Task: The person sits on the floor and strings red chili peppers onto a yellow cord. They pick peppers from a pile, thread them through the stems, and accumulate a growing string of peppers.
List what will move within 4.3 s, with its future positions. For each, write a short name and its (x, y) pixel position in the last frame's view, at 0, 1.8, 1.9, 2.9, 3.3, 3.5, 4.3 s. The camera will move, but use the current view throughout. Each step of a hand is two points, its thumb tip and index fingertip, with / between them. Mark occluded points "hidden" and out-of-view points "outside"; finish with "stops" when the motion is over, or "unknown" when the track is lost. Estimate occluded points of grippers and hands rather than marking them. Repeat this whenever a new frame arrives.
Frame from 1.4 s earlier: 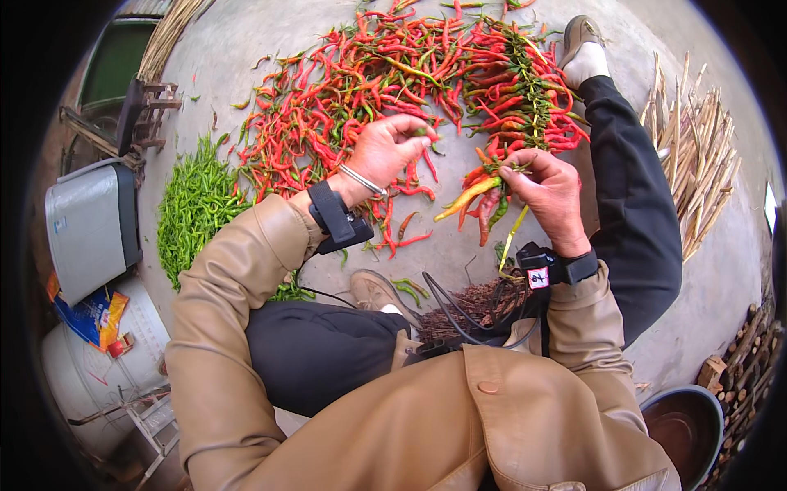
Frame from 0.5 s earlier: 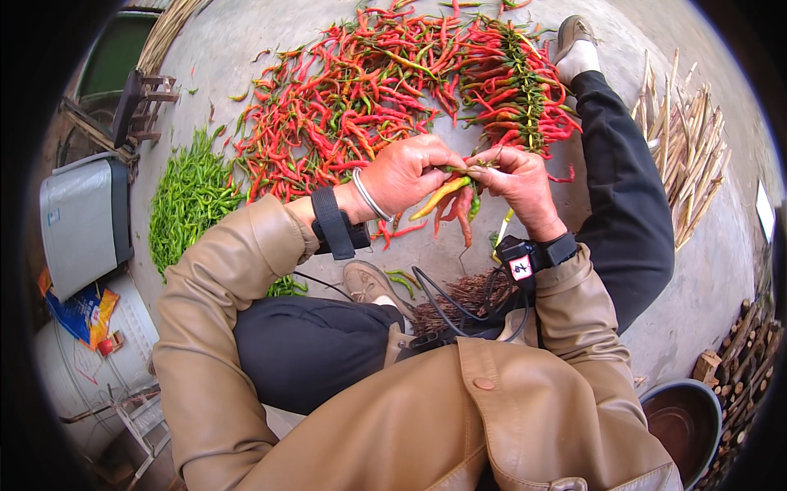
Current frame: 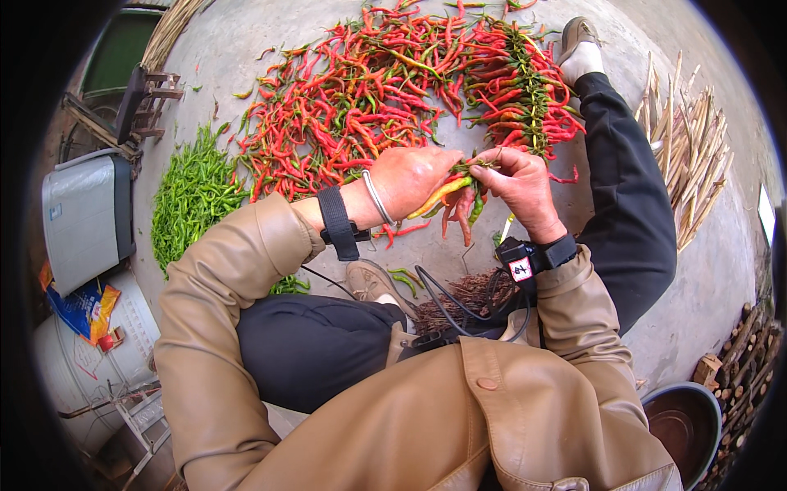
yellow cord: (507, 228) (477, 128) (478, 128) (498, 163) (512, 168) (514, 182) (536, 179)
left hand: (454, 181)/(466, 158) (448, 84)/(469, 92) (458, 83)/(477, 93) (502, 172)/(507, 171) (506, 197)/(507, 185) (502, 188)/(504, 180) (512, 190)/(519, 186)
right hand: (473, 169)/(471, 162) (507, 172)/(509, 169) (504, 175)/(505, 170) (502, 167)/(503, 163) (507, 175)/(508, 159) (521, 183)/(526, 165) (566, 138)/(565, 147)

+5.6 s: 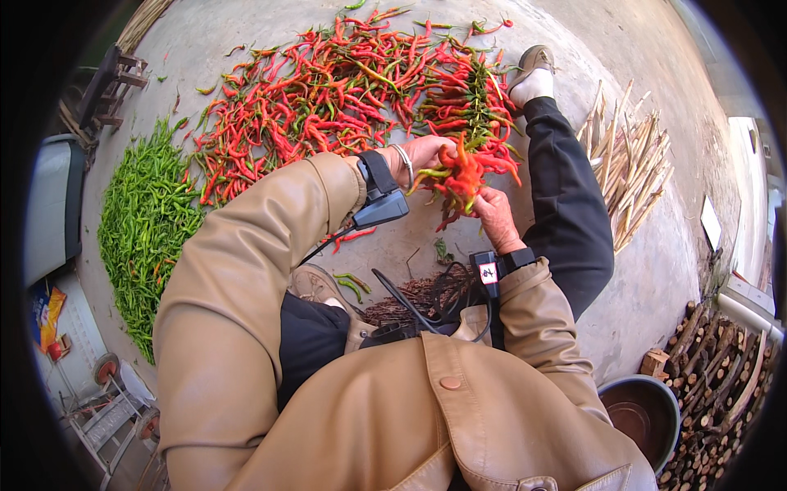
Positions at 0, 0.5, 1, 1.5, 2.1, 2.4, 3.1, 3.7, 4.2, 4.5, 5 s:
string of red chili peppers: (473, 129) (472, 131) (468, 139) (471, 127) (473, 116) stops
yellow cord: (471, 203) (464, 207) (455, 211) (445, 216) (519, 166) (470, 220) stops
small bunch of red chili peppers: hidden hidden hidden hidden hidden hidden hidden (302, 184) (303, 214) (302, 215) (292, 199)
left hand: (458, 152)/(470, 167) (463, 178)/(451, 182) (459, 200)/(457, 185) (461, 196)/(464, 178) (444, 166)/(456, 145) (356, 115)/(362, 114) (351, 139)/(358, 133) (304, 192)/(297, 188) (302, 223)/(302, 220) (298, 224)/(304, 216) (292, 210)/(299, 206)
right hand: (463, 195)/(457, 195) (482, 181)/(466, 192) (505, 146)/(490, 148) (465, 165)/(456, 177) (555, 166)/(556, 164) (551, 152)/(558, 137) (489, 166)/(489, 157) (434, 170)/(430, 161) (358, 232)/(354, 233) (358, 234)/(354, 233) (400, 121)/(396, 119)

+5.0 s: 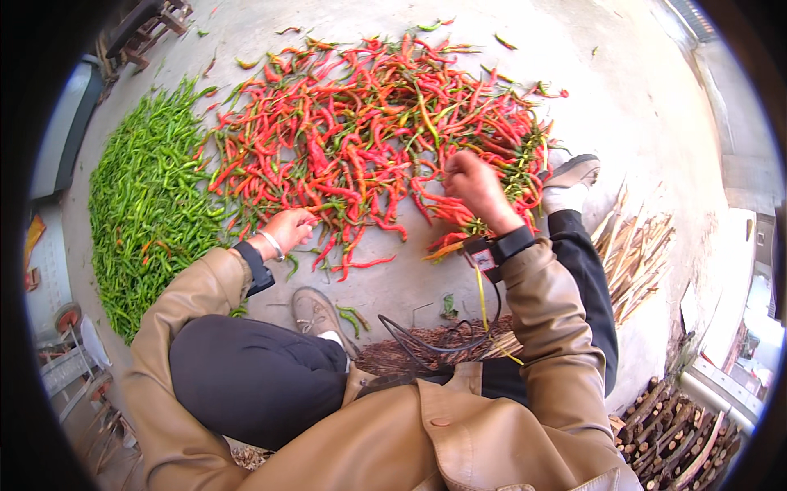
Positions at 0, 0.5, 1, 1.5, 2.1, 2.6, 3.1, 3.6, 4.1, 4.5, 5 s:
string of red chili peppers: (504, 172) (495, 196) (520, 189) (523, 154) (523, 154) (523, 154) (523, 154) (523, 154) (523, 154) (523, 154) (509, 177)
pile of loose red chili peppers: (344, 135) (344, 135) (344, 135) (344, 135) (340, 153) (301, 142) (313, 140) stops
small bunch of red chili peppers: (310, 215) (314, 214) (315, 216) (302, 203) (295, 219) (305, 219) (289, 221) (294, 215) (324, 206) (328, 212) (329, 212)
left hand: (308, 227)/(316, 224) (313, 228)/(320, 226) (313, 228)/(321, 224) (300, 207)/(308, 202) (291, 224)/(298, 220) (301, 225)/(308, 219) (280, 225)/(286, 222) (289, 218)/(294, 215) (323, 210)/(331, 207) (329, 218)/(337, 213) (328, 219)/(337, 215)
right hand: (452, 176)/(448, 172) (523, 147)/(547, 128) (572, 170)/(575, 163) (506, 97)/(509, 84) (506, 107)/(522, 104) (345, 114)/(360, 95) (541, 93)/(564, 85) (488, 102)/(497, 95) (440, 136)/(438, 117) (441, 166)/(451, 158) (525, 150)/(532, 154)

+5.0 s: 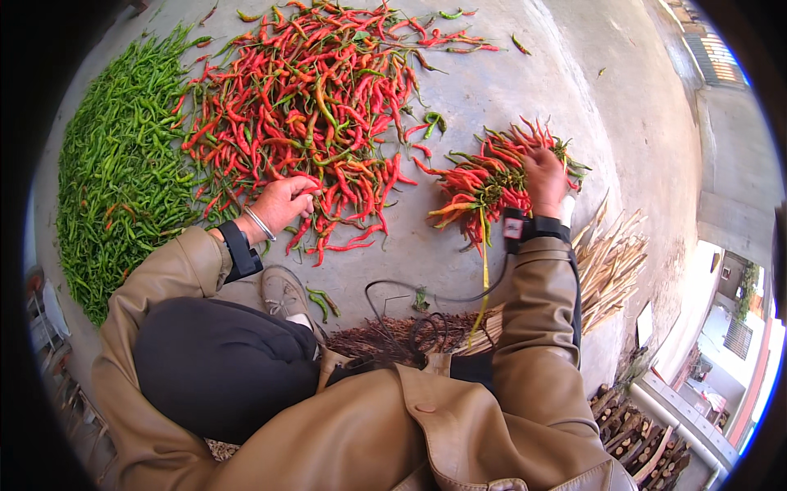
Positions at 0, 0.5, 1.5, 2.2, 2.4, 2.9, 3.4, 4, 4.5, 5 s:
string of red chili peppers: (504, 182) (499, 177) (519, 132) stops
bundle of dried stalks: (605, 268) (605, 268) (605, 268) (585, 276) (572, 282) (567, 292) (577, 283) (580, 272) (593, 280) (593, 280)
small bunch of red chili peppers: (311, 189) (313, 191) (320, 151) (517, 216) (520, 216) (492, 255) (431, 172) (359, 209) (455, 220) hidden
left hand: (310, 196)/(319, 193) (313, 200)/(321, 195) (313, 152)/(324, 147) (507, 223)/(513, 217) (509, 230)/(510, 224) (483, 259)/(496, 261) (418, 176)/(439, 172) (354, 216)/(366, 206) (454, 226)/(452, 221) (412, 284)/(409, 279)
right hand: (522, 156)/(527, 161) (514, 162)/(524, 171) (592, 238)/(589, 239) (561, 304)/(561, 296) (560, 307)/(561, 298) (560, 326)/(566, 318) (551, 323)/(551, 313) (554, 310)/(552, 298) (577, 272)/(574, 261) (490, 290)/(495, 286)

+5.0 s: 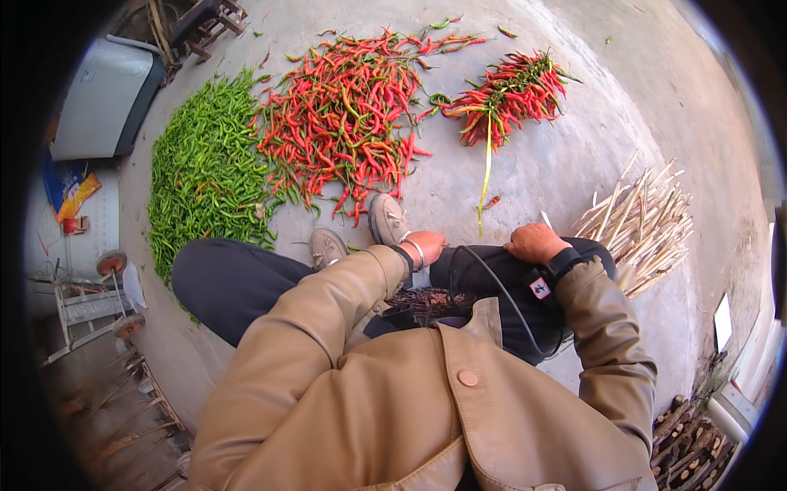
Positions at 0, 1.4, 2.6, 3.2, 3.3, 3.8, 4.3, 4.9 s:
small bunch of red chili peppers: hidden (448, 179) (452, 176) (445, 177) (443, 181) (441, 185) (438, 189) (425, 191)
left hand: (441, 248)/(442, 246) (431, 166)/(441, 164) (399, 148)/(400, 145) (448, 181)/(449, 179) (449, 185)/(450, 181) (381, 195)/(387, 191) (362, 187)/(367, 182) (425, 179)/(428, 173)
right hand: (511, 245)/(521, 245) (460, 186)/(458, 180) (455, 182)/(453, 178) (460, 174)/(461, 175) (460, 175)/(463, 176) (458, 174)/(461, 175) (454, 178)/(456, 180) (440, 184)/(442, 183)

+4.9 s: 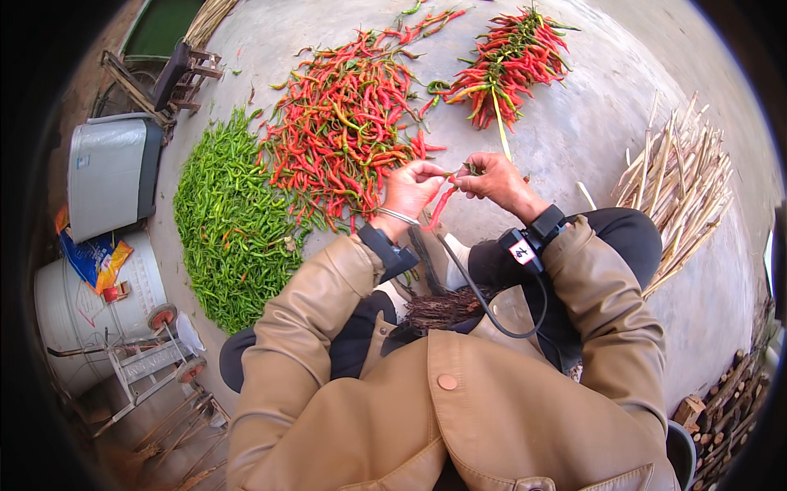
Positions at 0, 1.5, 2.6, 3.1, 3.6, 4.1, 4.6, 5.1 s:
small bunch of red chili peppers: (445, 193) (459, 197) (464, 196) (458, 186) (443, 173) (449, 174) (440, 181) (451, 171)
red chili pepper: hidden hidden hidden (406, 133) (424, 171) (421, 166) (374, 165) (401, 170)
left hand: (442, 179)/(443, 172) (453, 189)/(452, 179) (432, 177)/(433, 169) (395, 130)/(397, 125) (422, 164)/(423, 159) (435, 180)/(431, 162) (401, 167)/(402, 155) (423, 170)/(430, 157)
right hand: (457, 182)/(460, 180) (459, 178)/(468, 180) (461, 184)/(470, 184) (456, 171)/(461, 171) (457, 156)/(458, 159) (461, 149)/(461, 155) (454, 158)/(455, 161) (462, 146)/(469, 152)

